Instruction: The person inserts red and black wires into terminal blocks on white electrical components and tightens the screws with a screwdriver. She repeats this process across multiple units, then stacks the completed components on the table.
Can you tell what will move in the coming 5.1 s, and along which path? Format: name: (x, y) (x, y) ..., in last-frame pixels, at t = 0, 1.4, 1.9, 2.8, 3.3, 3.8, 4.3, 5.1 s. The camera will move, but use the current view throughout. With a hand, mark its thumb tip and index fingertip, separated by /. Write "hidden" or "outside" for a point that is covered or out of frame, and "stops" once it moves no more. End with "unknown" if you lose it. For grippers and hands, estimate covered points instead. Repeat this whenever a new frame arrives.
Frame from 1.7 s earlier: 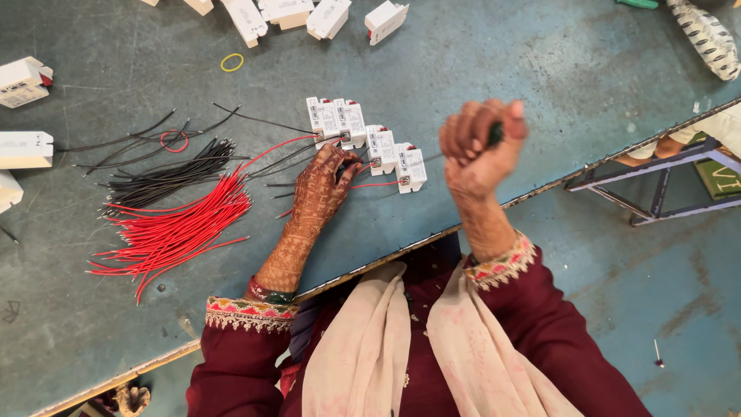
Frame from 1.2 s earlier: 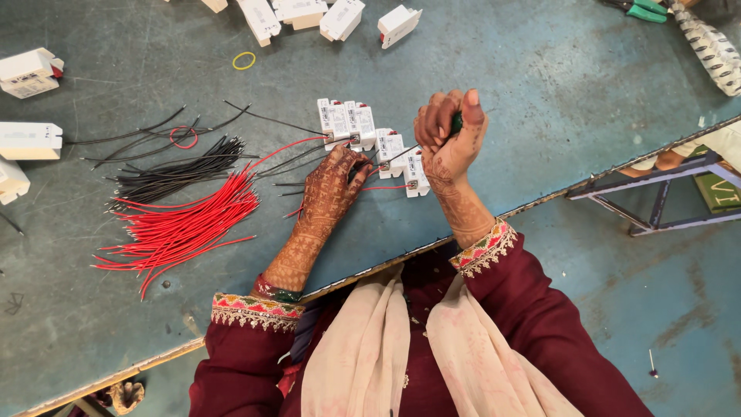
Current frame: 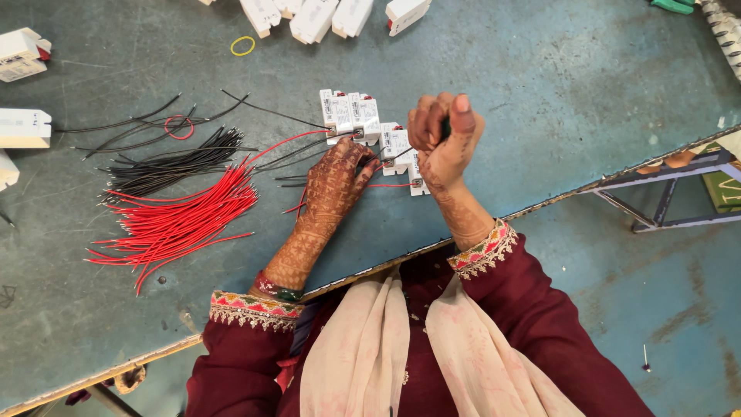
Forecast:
green-handled screwdriver: (426, 139) (461, 179) (485, 193) (476, 178) (477, 177) (470, 179) (464, 180) (470, 172)
black wire: (301, 185) (301, 201) (312, 210) (332, 226) (335, 220) (336, 218) (340, 218) hidden
left hand: (375, 165)/(368, 156) (373, 167)/(368, 160) (401, 206)/(400, 191) (399, 196)/(395, 189) (404, 195)/(398, 188) (407, 195)/(399, 187) (409, 196)/(401, 187) (412, 192)/(404, 184)
right hand: (468, 100)/(441, 137) (513, 146)/(480, 174) (546, 156)/(505, 184) (534, 138)/(498, 170) (537, 137)/(499, 170) (520, 137)/(489, 169) (502, 138)/(478, 169) (511, 136)/(484, 169)

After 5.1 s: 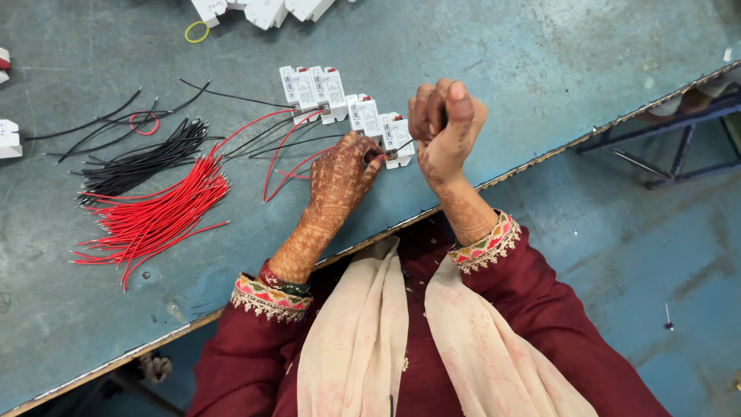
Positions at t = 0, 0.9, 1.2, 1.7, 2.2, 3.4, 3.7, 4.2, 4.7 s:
green-handled screwdriver: (426, 131) (456, 128) (452, 128) (450, 127) (442, 172) (437, 171) (418, 173) (430, 184) (435, 184)
white wired component: (299, 91) (299, 91) (296, 101) (290, 108) (289, 118) (292, 127) stops
white wired component: (329, 93) (329, 93) (329, 93) (329, 95) (325, 100) stops
black wire: hidden (349, 196) (349, 196) (349, 196) (349, 196) (342, 208) (332, 198) (316, 211) (335, 206)
left hand: (385, 161)/(377, 153) (282, 125)/(278, 109) (287, 128)/(284, 114) (327, 145)/(319, 139) (327, 154)/(326, 163) (351, 155)/(360, 168) (349, 155)/(356, 174) (347, 163)/(350, 184) (349, 164)/(349, 177)
right hand: (461, 86)/(444, 126) (412, 147)/(419, 148) (409, 145)/(418, 149) (403, 143)/(421, 150) (378, 185)/(404, 180) (371, 171)/(395, 169) (356, 171)/(368, 167) (369, 178)/(374, 172) (377, 176)/(377, 168)

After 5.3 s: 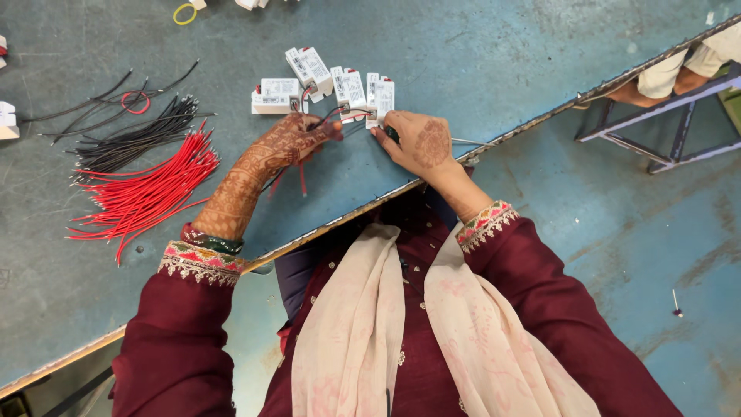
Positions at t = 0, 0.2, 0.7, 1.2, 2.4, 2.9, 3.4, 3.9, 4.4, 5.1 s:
green-handled screwdriver: (433, 139) (433, 136) (437, 125) (438, 114) (439, 102) (415, 108) (425, 117) (426, 109) (422, 107) (431, 125)
white wired component: (277, 96) (276, 95) (290, 140) hidden hidden hidden hidden hidden hidden hidden
white wired component: (348, 93) (349, 90) (320, 59) hidden hidden hidden hidden hidden hidden hidden
white wired component: (380, 100) (380, 97) (334, 111) (193, 120) hidden hidden hidden hidden hidden hidden
white plastic component: hidden hidden hidden outside outside outside outside outside outside (334, 44)
white plastic component: hidden hidden hidden outside outside outside outside hidden hidden (325, 71)
white plastic component: hidden hidden outside outside outside outside outside outside outside (260, 96)
white plastic component: hidden hidden outside outside outside outside outside outside outside (319, 112)
left hand: (332, 126)/(332, 144) (329, 112)/(332, 139) (320, 86)/(338, 99) (174, 112)/(184, 97) outside unknown
right hand: (374, 130)/(389, 129) (373, 129)/(388, 128) (375, 122)/(393, 122) (378, 108)/(397, 109) (392, 96)/(410, 94) (364, 102)/(383, 106) (362, 107)/(381, 111) (364, 103)/(384, 109) (363, 98)/(383, 105) (367, 117)/(387, 118)

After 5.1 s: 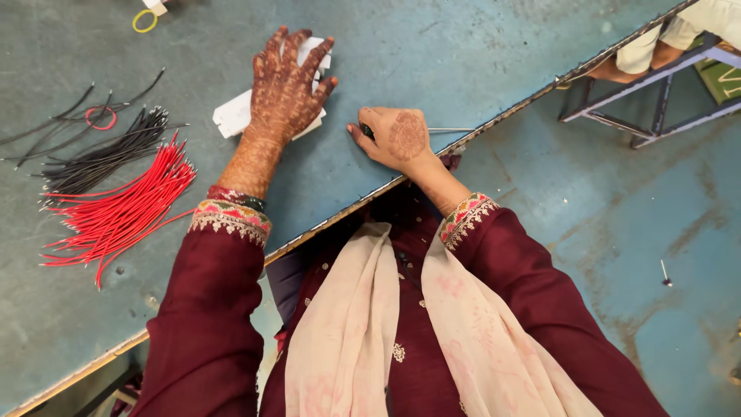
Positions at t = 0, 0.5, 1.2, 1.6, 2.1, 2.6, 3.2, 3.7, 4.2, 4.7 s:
green-handled screwdriver: (413, 131) (415, 131) (415, 130) (416, 129) (416, 129) (415, 128) (414, 128) (365, 96) (378, 92) (378, 92)
white plastic component: (310, 53) (316, 71) stops
white plastic component: (303, 81) (313, 98) (309, 92) stops
white plastic component: (240, 112) (246, 130) (240, 127) stops
white plastic component: (301, 123) (308, 140) stops
left hand: (331, 82)/(328, 40) (337, 100)/(336, 63) (336, 100)/(335, 61) (336, 99)/(334, 62) (335, 100)/(332, 62) (334, 98)/(331, 63) (331, 97)/(328, 61) stops
right hand: (350, 127)/(369, 127) (351, 128)/(369, 128) (351, 127)/(369, 127) (351, 127)/(370, 127) (350, 127)/(368, 127) (349, 126)/(368, 127) (348, 124)/(368, 126) (340, 132)/(346, 124) (350, 150)/(360, 145) (371, 173)/(375, 148)

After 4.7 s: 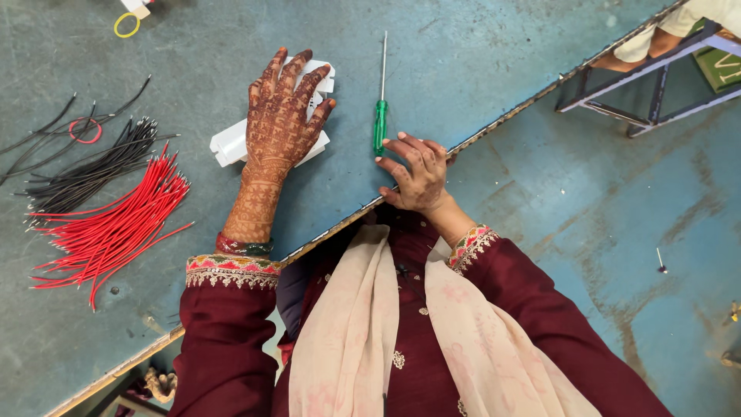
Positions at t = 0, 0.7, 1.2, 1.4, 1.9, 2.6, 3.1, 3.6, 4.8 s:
right hand: (377, 184)/(381, 157) (374, 222)/(374, 215) (377, 229)/(380, 217) (373, 226)/(377, 214) (365, 210)/(369, 186) (361, 185)/(357, 161) (356, 171)/(357, 147) (360, 178)/(361, 153) (360, 189)/(359, 166)

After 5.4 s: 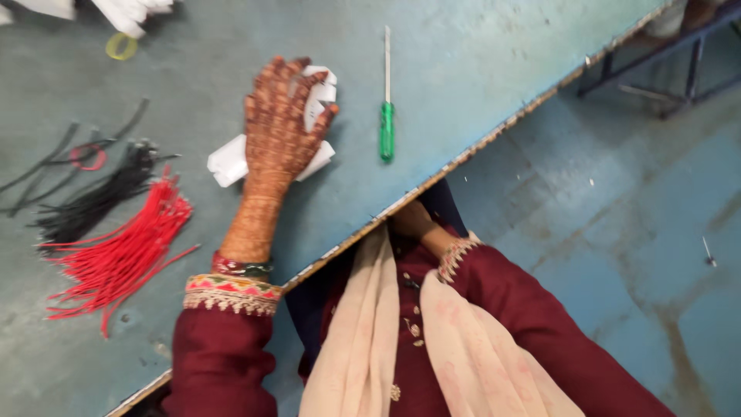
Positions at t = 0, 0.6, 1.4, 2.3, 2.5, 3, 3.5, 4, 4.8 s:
green-handled screwdriver: (387, 98) (387, 98) (387, 98) (387, 98) (387, 98) (387, 98) (368, 60) (380, 67) (380, 67)
white plastic component: (314, 83) (314, 83) (294, 64) (294, 54) (285, 34) (264, 39) (283, 44) (294, 44) (273, 131)
white plastic component: (309, 111) (309, 111) (295, 95) (296, 92) (285, 74) (280, 67) (292, 76) (312, 73) (300, 128)
white plastic component: (234, 159) (259, 144) (292, 127) (293, 117) (292, 104) (310, 94) (324, 103) (324, 103) (332, 127)
white plastic component: (311, 160) (311, 160) (303, 157) (306, 140) (306, 128) (325, 123) (334, 133) (336, 132) (363, 127)
left hand: (333, 111)/(321, 76) (277, 177)/(261, 111) (307, 184)/(310, 133) (297, 170)/(266, 80) (290, 143)/(233, 55) (335, 148)/(302, 70) (291, 105)/(243, 50) (288, 90)/(281, 42) (269, 131)/(265, 104)
right hand: (371, 213)/(364, 188) (351, 200)/(349, 187) (329, 140)/(296, 64) (282, 73)/(291, 35) (265, 34)/(276, 12) (280, 15)/(254, 15) (357, 70)/(358, 56) (351, 158)/(350, 132) (360, 130)/(379, 120)

